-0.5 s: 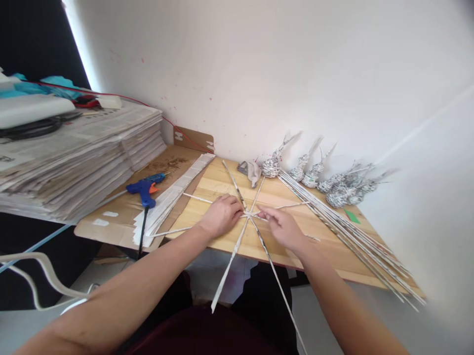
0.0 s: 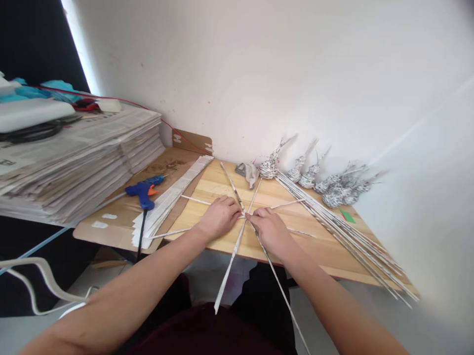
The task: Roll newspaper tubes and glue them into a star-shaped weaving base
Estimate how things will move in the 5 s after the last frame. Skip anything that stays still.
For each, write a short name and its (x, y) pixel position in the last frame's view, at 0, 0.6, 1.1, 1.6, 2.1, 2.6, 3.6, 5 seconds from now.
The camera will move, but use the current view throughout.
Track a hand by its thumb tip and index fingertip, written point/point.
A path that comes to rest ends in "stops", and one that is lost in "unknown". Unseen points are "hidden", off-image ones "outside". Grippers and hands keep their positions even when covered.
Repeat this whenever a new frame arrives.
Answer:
star-shaped newspaper tube base: (245, 215) (247, 215) (248, 217) (245, 216) (251, 217) (252, 217) (244, 183) (248, 178)
left hand: (242, 213)/(240, 213) (240, 213)/(243, 210) (236, 238)/(243, 236) (225, 242)/(231, 235) (256, 226)/(257, 222) (257, 216)/(255, 220) (249, 184)/(243, 190) (249, 176)/(246, 179)
right hand: (253, 221)/(243, 214) (257, 224)/(246, 214) (250, 224)/(247, 215) (248, 223)/(244, 221) (256, 215)/(254, 214) (259, 231)/(253, 225) (276, 216)/(272, 206) (262, 175)/(259, 180)

